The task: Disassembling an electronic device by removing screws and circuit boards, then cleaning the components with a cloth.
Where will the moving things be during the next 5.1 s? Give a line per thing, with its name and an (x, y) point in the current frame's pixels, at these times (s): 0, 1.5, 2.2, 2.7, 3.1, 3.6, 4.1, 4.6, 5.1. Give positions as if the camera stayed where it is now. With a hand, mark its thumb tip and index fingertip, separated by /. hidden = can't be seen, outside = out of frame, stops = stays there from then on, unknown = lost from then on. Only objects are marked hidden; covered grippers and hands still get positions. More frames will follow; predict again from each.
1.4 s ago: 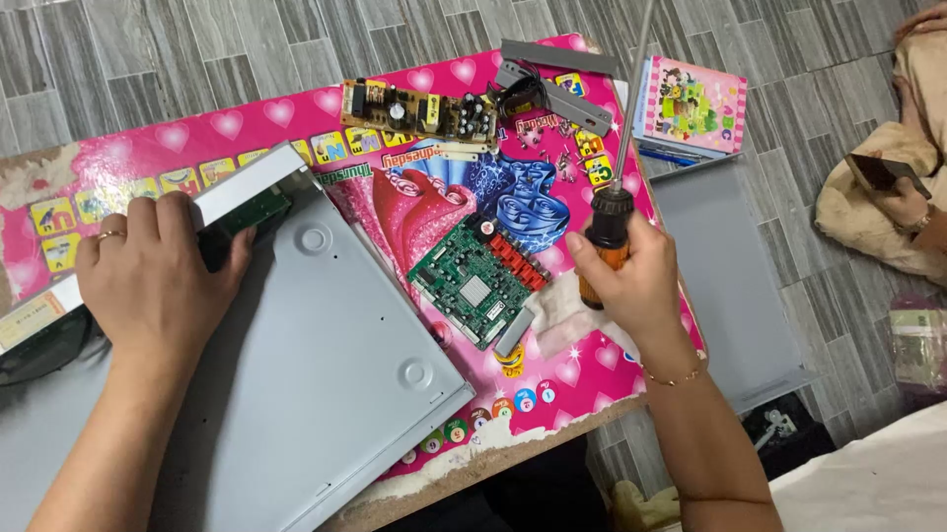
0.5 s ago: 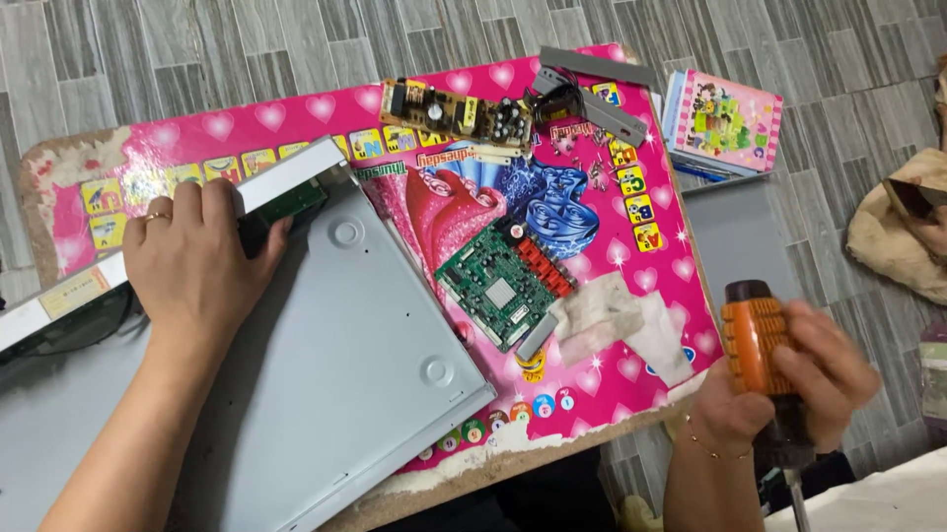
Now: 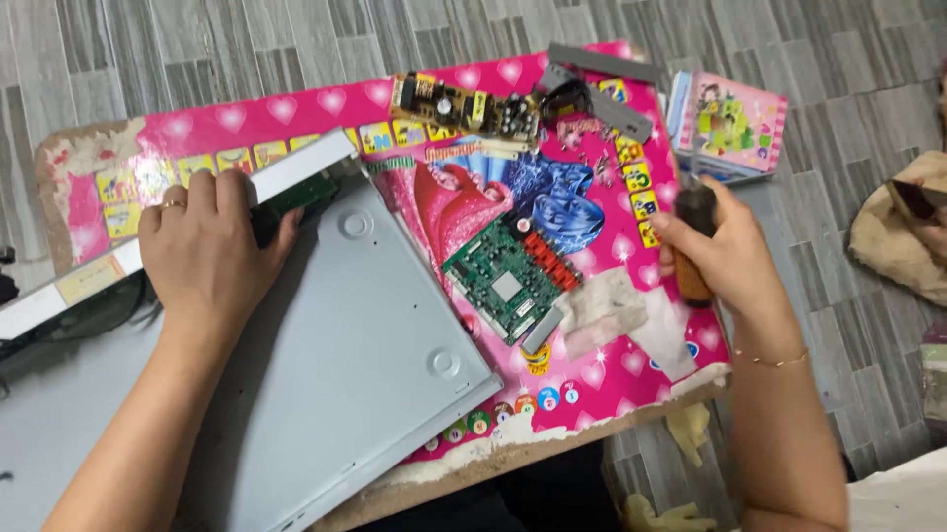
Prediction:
orange and black screwdriver: (695, 207) outside outside (844, 199) (878, 272) (690, 266) (713, 276) (726, 294) (693, 275)
gray metal device chassis: (252, 369) (261, 350) (271, 323) (266, 337) (265, 348) (262, 365) (248, 373) (226, 390) (230, 376)
left hand: (291, 207)/(233, 188) (280, 209)/(228, 192) (258, 216)/(218, 179) (276, 211)/(225, 197) (283, 211)/(232, 190) (286, 216)/(232, 187) (284, 214)/(228, 188) (286, 208)/(225, 184) (285, 206)/(226, 179)
right hand: (667, 221)/(677, 207) (916, 67)/(936, 43) outside/(924, 126) (776, 195)/(836, 174) (850, 258)/(860, 244) (659, 265)/(677, 260) (677, 272)/(699, 263) (683, 277)/(703, 249) (651, 270)/(656, 253)

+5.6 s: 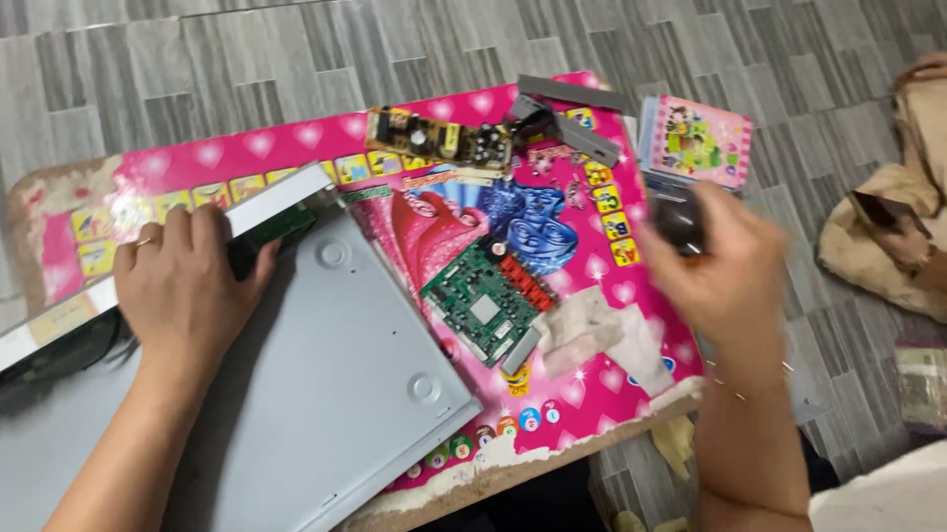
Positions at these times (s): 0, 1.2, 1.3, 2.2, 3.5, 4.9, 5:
orange and black screwdriver: (676, 216) (609, 266) (607, 265) (579, 270) (565, 252) stops
right hand: (648, 224)/(672, 210) (575, 263)/(585, 261) (571, 264)/(585, 261) (566, 288)/(589, 266) (568, 281)/(579, 236) (590, 284)/(603, 245) (589, 283)/(601, 246)

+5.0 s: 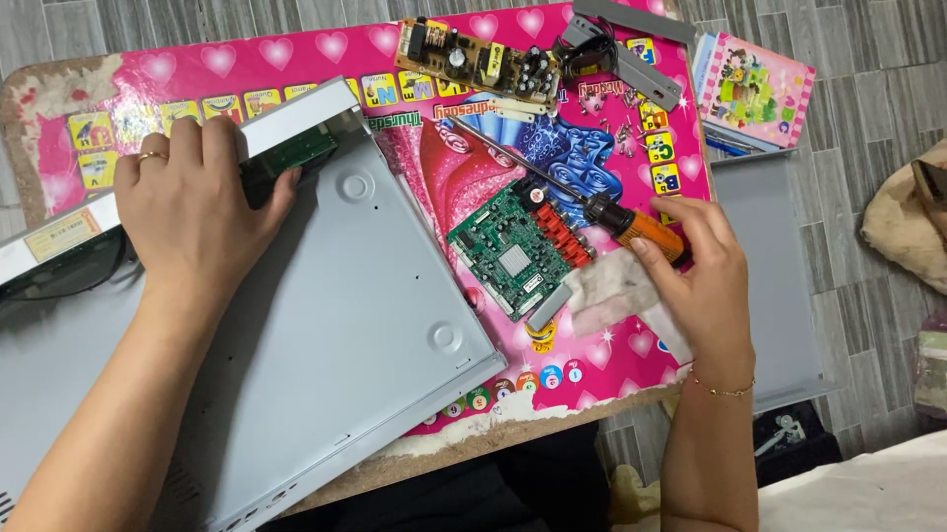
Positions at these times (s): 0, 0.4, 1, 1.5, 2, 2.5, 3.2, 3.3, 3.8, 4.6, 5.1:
gray metal device chassis: (247, 328) (243, 331) (238, 329) (245, 325) (234, 259) (230, 268) (243, 277) (241, 277) (246, 276) (250, 287) (192, 341)
cream plastic stick: (521, 105) (521, 105) (517, 118) (525, 115) outside outside (512, 210) (495, 208) (481, 226) (436, 204) (410, 191)
left hand: (283, 164)/(221, 134) (283, 163)/(219, 131) (284, 162)/(218, 133) (280, 177)/(217, 135) (213, 172)/(210, 160) (215, 172)/(207, 165) (228, 179)/(219, 160) (227, 180)/(220, 161) (233, 178)/(220, 160) (244, 187)/(201, 148) (268, 175)/(201, 121)
right hand: (633, 245)/(654, 205) (580, 176)/(581, 152) (547, 124)/(548, 117) (547, 131)/(553, 127) (920, 173)/outside outside (540, 237)/(553, 217) (524, 230)/(531, 205) (515, 226)/(514, 219) (809, 130)/(837, 118) (442, 194)/(439, 188)

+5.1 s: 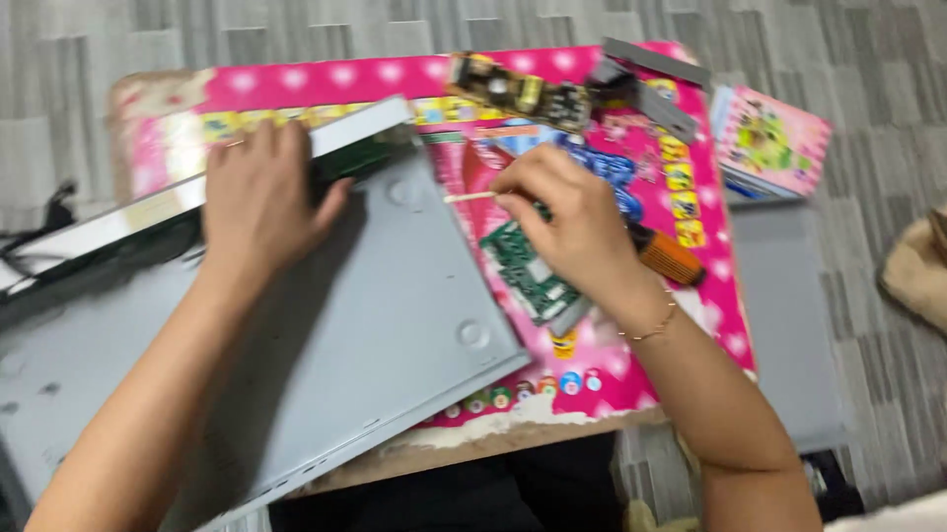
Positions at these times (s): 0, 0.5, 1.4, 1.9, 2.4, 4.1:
gray metal device chassis: (259, 325) (241, 337) (235, 342) (236, 342) (239, 340) (308, 292)
cream plastic stick: (473, 195) (355, 179) hidden hidden hidden hidden
left hand: (338, 184)/(290, 135) (337, 215)/(314, 119) (361, 187)/(315, 145) (359, 179)/(311, 137) (357, 175)/(307, 134) (320, 199)/(284, 161)
right hand: (499, 201)/(497, 195) (375, 164)/(376, 170) (375, 165)/(385, 174) (383, 171)/(396, 171) (386, 168)/(393, 162) unknown

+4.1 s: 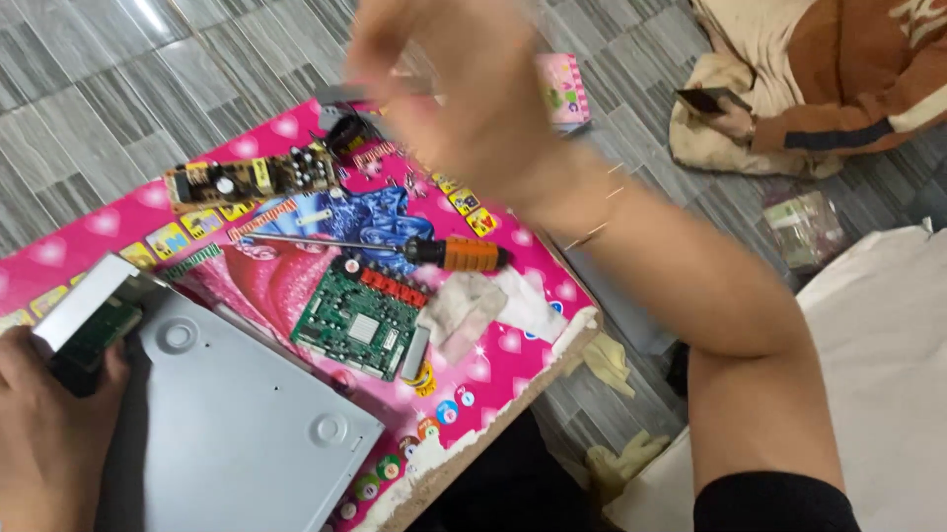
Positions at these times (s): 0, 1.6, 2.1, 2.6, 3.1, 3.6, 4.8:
gray metal device chassis: (148, 451) (147, 462) (153, 456) (149, 462) (107, 524) outside outside
left hand: (110, 350)/(31, 338) (107, 364)/(32, 349) (109, 348)/(46, 329) (104, 347)/(29, 331) (111, 336)/(22, 332) (123, 336)/(13, 321) (131, 330)/(22, 319)

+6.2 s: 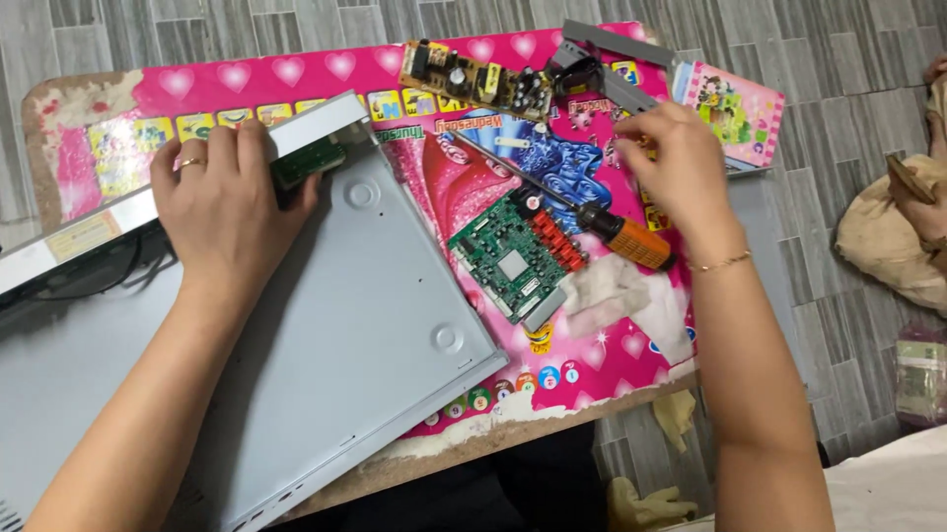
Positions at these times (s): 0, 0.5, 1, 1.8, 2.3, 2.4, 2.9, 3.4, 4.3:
gray metal device chassis: (252, 332) (232, 336) (190, 350) (172, 375) (170, 372) (171, 374) (175, 380) (180, 381) (175, 367)
small silver screw: hidden (593, 129) hidden hidden hidden hidden (324, 180) (330, 180) (360, 188)
left hand: (304, 165)/(249, 127) (296, 160)/(234, 120) (294, 163)/(225, 120) (286, 169)/(234, 111) (286, 171)/(236, 109) (286, 171)/(236, 111) (294, 166)/(238, 116) (296, 176)/(232, 126) (303, 171)/(241, 118)
right hand: (623, 144)/(624, 132) (601, 130)/(608, 128) (435, 187)/(444, 180) (343, 185)/(343, 183) (341, 179)/(340, 179) (339, 180)/(341, 181) (332, 182)/(336, 184) (340, 190)/(340, 185) (368, 196)/(372, 188)

